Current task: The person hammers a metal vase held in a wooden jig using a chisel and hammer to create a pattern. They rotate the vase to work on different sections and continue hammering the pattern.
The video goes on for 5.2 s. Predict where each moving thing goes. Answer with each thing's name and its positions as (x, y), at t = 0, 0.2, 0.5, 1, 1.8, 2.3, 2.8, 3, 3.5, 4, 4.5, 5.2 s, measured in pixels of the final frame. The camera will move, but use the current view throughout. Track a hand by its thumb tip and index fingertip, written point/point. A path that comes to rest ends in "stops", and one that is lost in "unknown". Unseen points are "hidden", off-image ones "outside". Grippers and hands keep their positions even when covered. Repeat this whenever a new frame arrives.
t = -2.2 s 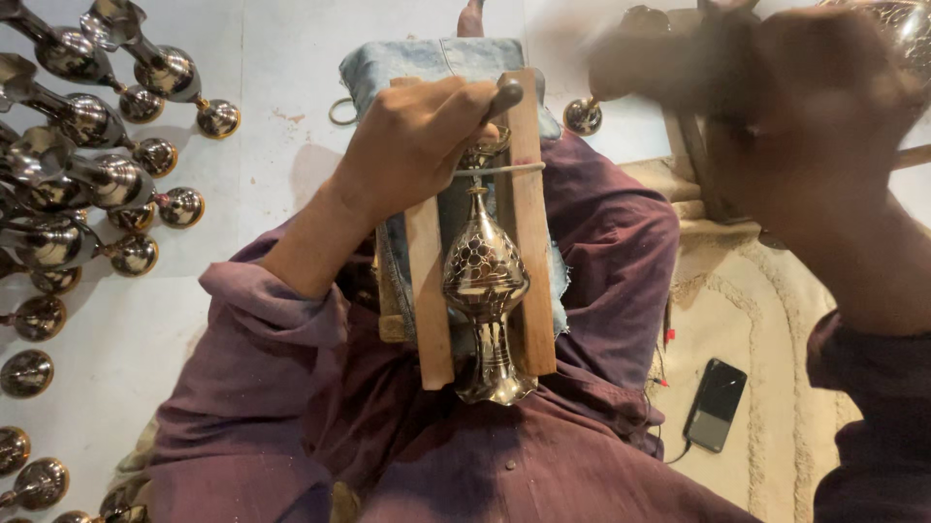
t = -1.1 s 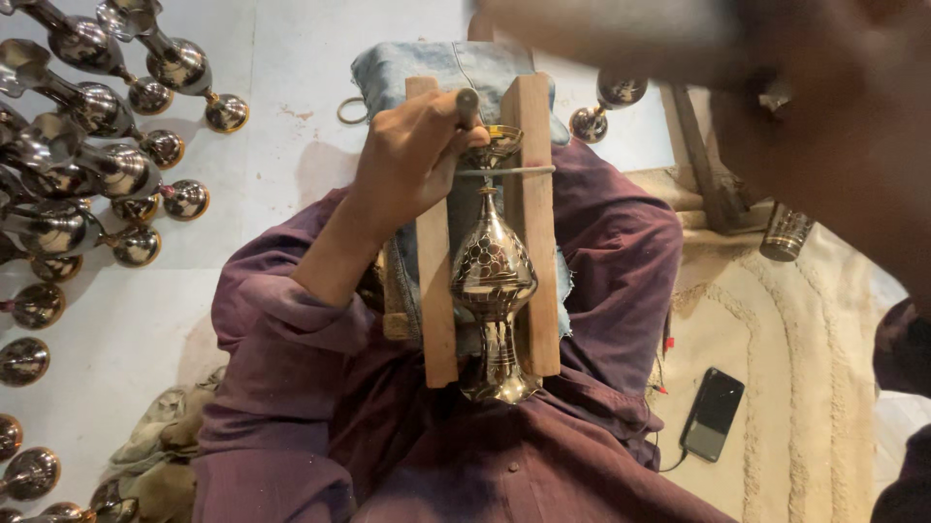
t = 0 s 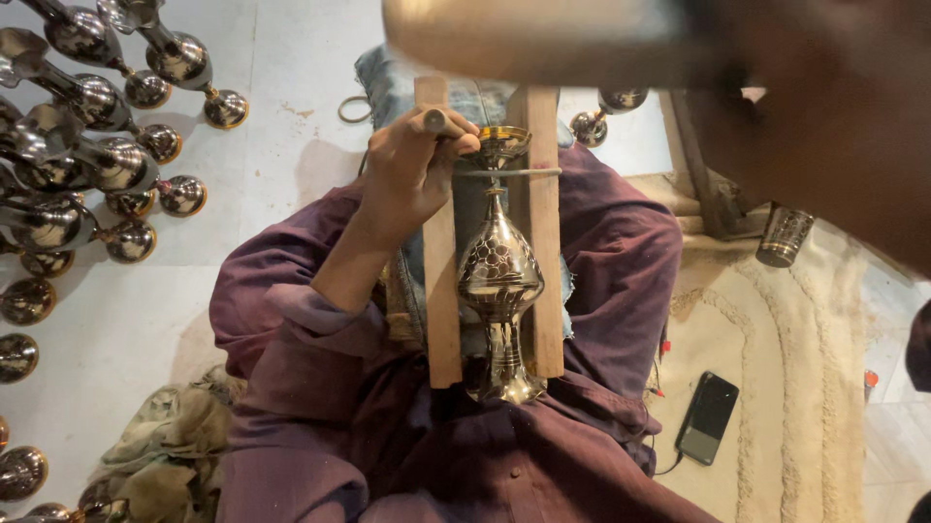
slim metal chisel: (444, 126) (447, 135) (433, 137) (445, 141) (463, 148) (470, 133) (483, 121) (480, 138) (471, 140) (463, 141) (456, 143) hidden
wooden mallet stick: (596, 36) (565, 72) (508, 58) (536, 100) (598, 70) (589, 62) (630, 43) (648, 36) (635, 119) (569, 89) (529, 77) (663, 135)
left hand: (471, 137)/(456, 133) (470, 139)/(458, 136) (462, 141)/(454, 139) (452, 160)/(455, 144) (492, 158)/(472, 154) (500, 150)/(470, 143) (503, 149)/(485, 130) (499, 150)/(486, 138) (492, 160)/(490, 139) (493, 156)/(476, 151) (487, 150)/(465, 141) (506, 152)/(510, 139)
right hand: (698, 86)/(687, 30) (697, 81)/(701, 21) (637, 69)/(612, 39) (596, 100)/(553, 32) (694, 90)/(691, 57) (673, 81)/(684, 54) (722, 78)/(729, 49) (697, 127)/(719, 87) (725, 86)/(727, 53) (672, 93)/(683, 67) (634, 89)/(640, 57) (725, 125)/(754, 105)

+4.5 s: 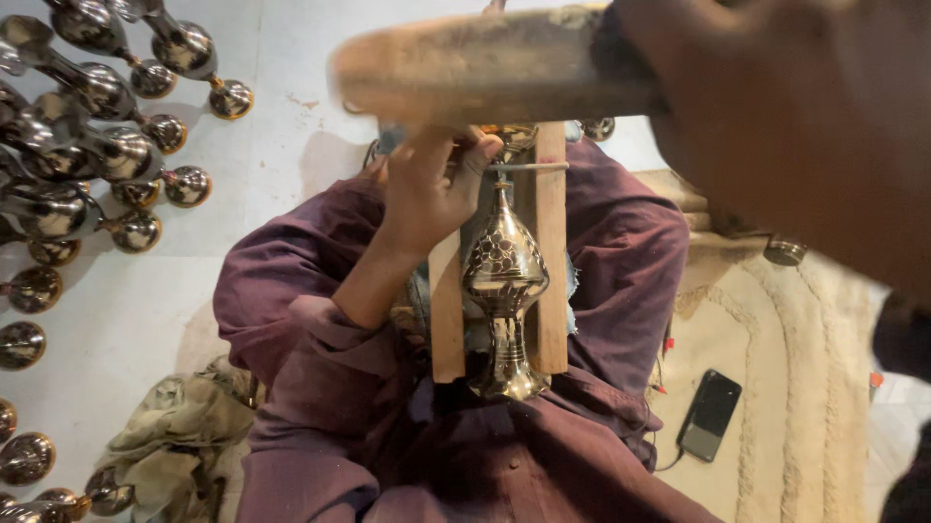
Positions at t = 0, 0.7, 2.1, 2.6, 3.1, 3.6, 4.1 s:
slim metal chisel: (463, 135) hidden (477, 75) (552, 90) (456, 71) (473, 115) (478, 126)
wooden mallet stick: (538, 65) (678, 127) (492, 484) (503, 450) (632, 337) (650, 220) (668, 188)
left hand: (494, 142)/(472, 133) (514, 144)/(518, 131) (484, 88)/(479, 84) (530, 94)/(532, 86) (466, 102)/(461, 74) (511, 145)/(486, 115) (513, 146)/(487, 113)
right hand: (648, 77)/(655, 43) (744, 117)/(776, 95) (525, 480)/(500, 430) (535, 462)/(502, 412) (597, 392)/(593, 355) (631, 303)/(656, 228) (664, 255)/(692, 172)

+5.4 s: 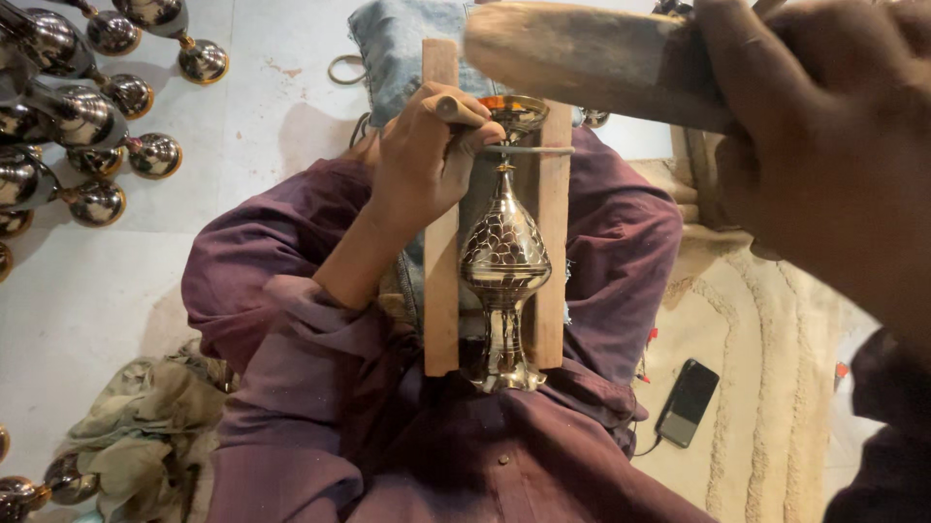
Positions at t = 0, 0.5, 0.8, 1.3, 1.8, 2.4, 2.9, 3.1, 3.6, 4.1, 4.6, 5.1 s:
slim metal chisel: (460, 115) (460, 119) (467, 108) (479, 88) (475, 106) (473, 113) (470, 118) (463, 105) (490, 130) (560, 124) (541, 59) (587, 94)
wooden mallet stick: (633, 65) (564, 39) (561, 84) (633, 9) (678, 5) (627, 98) (591, 63) (574, 44) (631, 78) (713, 133) (706, 141) (784, 123)
left hand: (499, 130)/(474, 121) (493, 138)/(484, 128) (484, 141)/(490, 128) (513, 121)/(476, 105) (509, 125)/(488, 117) (474, 143)/(480, 120) (504, 134)/(482, 126) (499, 128)/(476, 116) (514, 140)/(494, 123) (529, 123)/(540, 113) (543, 100)/(545, 43) (542, 114)/(553, 84)
right hand: (746, 122)/(718, 27) (724, 99)/(701, 16) (720, 94)/(697, 17) (730, 79)/(718, 3) (749, 76)/(734, 10) (717, 75)/(682, 8) (696, 67)/(674, 30) (674, 68)/(657, 29) (772, 91)/(779, 72) (733, 145)/(767, 129) (674, 186)/(714, 174) (696, 154)/(746, 138)

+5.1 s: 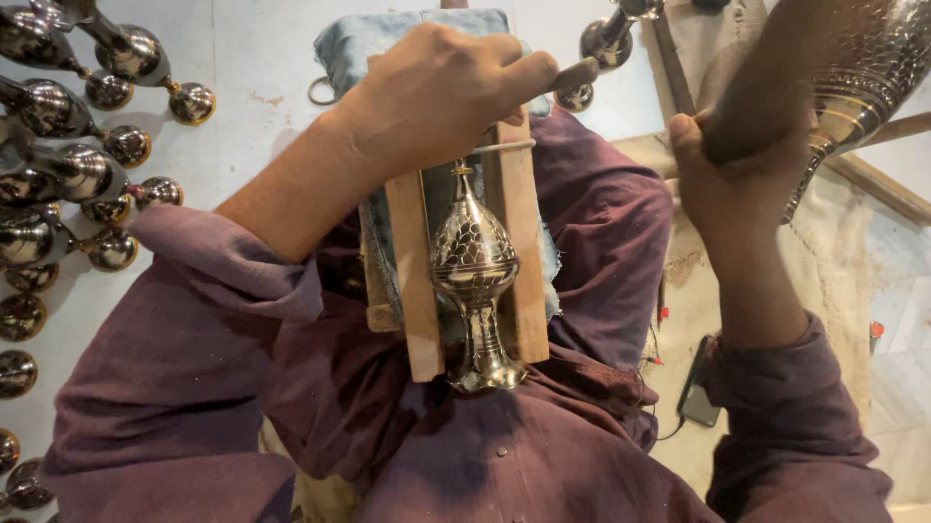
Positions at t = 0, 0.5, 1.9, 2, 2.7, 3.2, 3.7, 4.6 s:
slim metal chisel: (560, 80) (535, 85) (492, 82) (490, 103) (477, 72) (458, 83) (441, 93) (440, 118)
wooden mallet stick: (771, 80) (771, 67) (724, 46) (709, 40) (665, 11) (606, 33) (624, 27) (506, 40)
left hand: (519, 106)/(523, 75) (489, 102)/(499, 87) (494, 114)/(487, 73) (495, 121)/(479, 90) (492, 102)/(472, 72) (483, 115)/(467, 92) (477, 102)/(463, 98) (474, 123)/(460, 114)
right hand: (684, 124)/(733, 101) (705, 103)/(746, 61) (716, 64)/(753, 23) (725, 64)/(753, 32) (756, 48)/(763, 28) outside (707, 44)/(719, 21) (640, 41)/outside

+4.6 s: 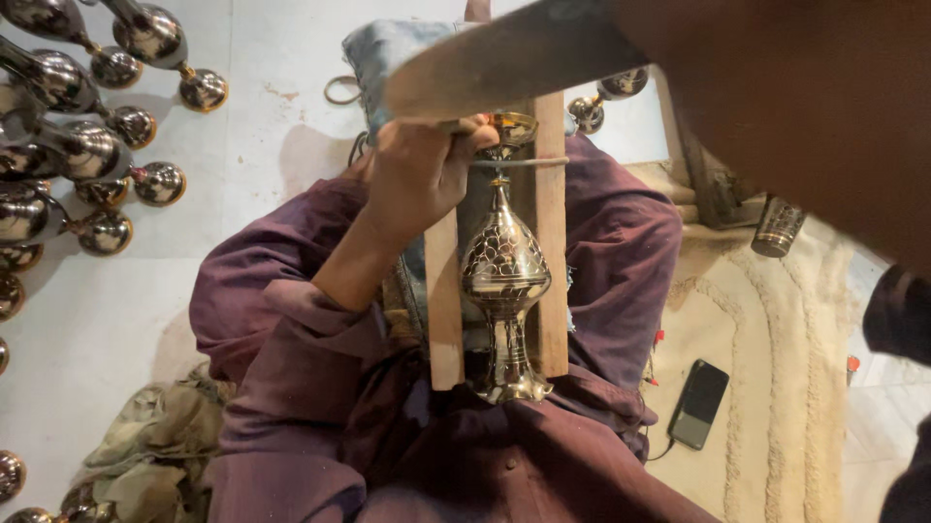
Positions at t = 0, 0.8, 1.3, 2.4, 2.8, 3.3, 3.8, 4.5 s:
small brass vase with honeycomb engraving: (506, 267) (504, 263) (483, 270) (482, 268) (482, 268) (482, 268) (482, 268) (731, 186)
slim metal chisel: (455, 128) (494, 89) (507, 77) (454, 129) (427, 115) (388, 95) (457, 137) (452, 58)
wooden mallet stick: (538, 55) (571, 364) (554, 475) (620, 153) (600, 128) (647, 180) (554, 378) hidden
wooden two-rail jig: (496, 230) (496, 230) (484, 231) (477, 225) stops
left hand: (487, 136)/(475, 126) (490, 116)/(480, 101) (500, 98)/(501, 88) (477, 141)/(461, 127) (481, 148)/(488, 130) (445, 120)/(439, 106) (453, 164)/(452, 129) (443, 82)/(440, 65)
right hand: (663, 69)/(683, 15) (580, 430)/(541, 358) (513, 459)/(515, 407) (684, 192)/(703, 123) (731, 132)/(696, 46) (637, 238)/(664, 183) (563, 327)/(564, 306) (856, 224)/(841, 168)

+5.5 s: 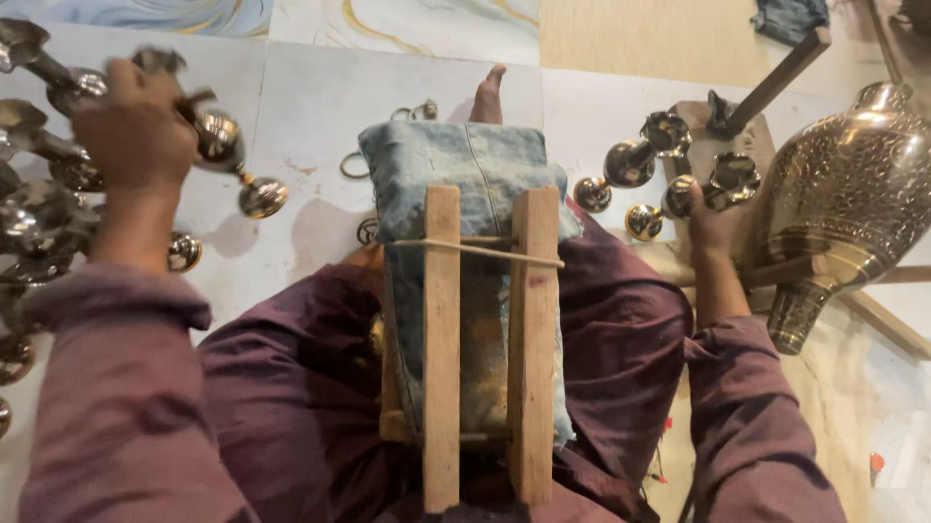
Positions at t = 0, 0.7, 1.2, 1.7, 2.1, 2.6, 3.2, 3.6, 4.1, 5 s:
small smooth brass vase: (211, 138) (376, 184) (486, 215) (479, 240) (475, 242) (485, 258) stops
slim metal chisel: (186, 102) (356, 98) (489, 95) (374, 210) (405, 205) (401, 192) (388, 275) (455, 404) (461, 424) (444, 238)
wooden mallet stick: hidden hidden hidden hidden hidden hidden (707, 354) (571, 415) (553, 424) (643, 291)
thin cord loop: (487, 251) (439, 317) (479, 329) (498, 341) stops
right hand: (685, 157)/(764, 140) (481, 282)/(486, 274) (534, 274)/(546, 265) (510, 328)/(500, 315) (445, 301)/(417, 304) (468, 296)/(446, 294) (685, 352)/(743, 326) (562, 474)/(542, 410) (540, 471)/(527, 396) (649, 366)/(653, 293)

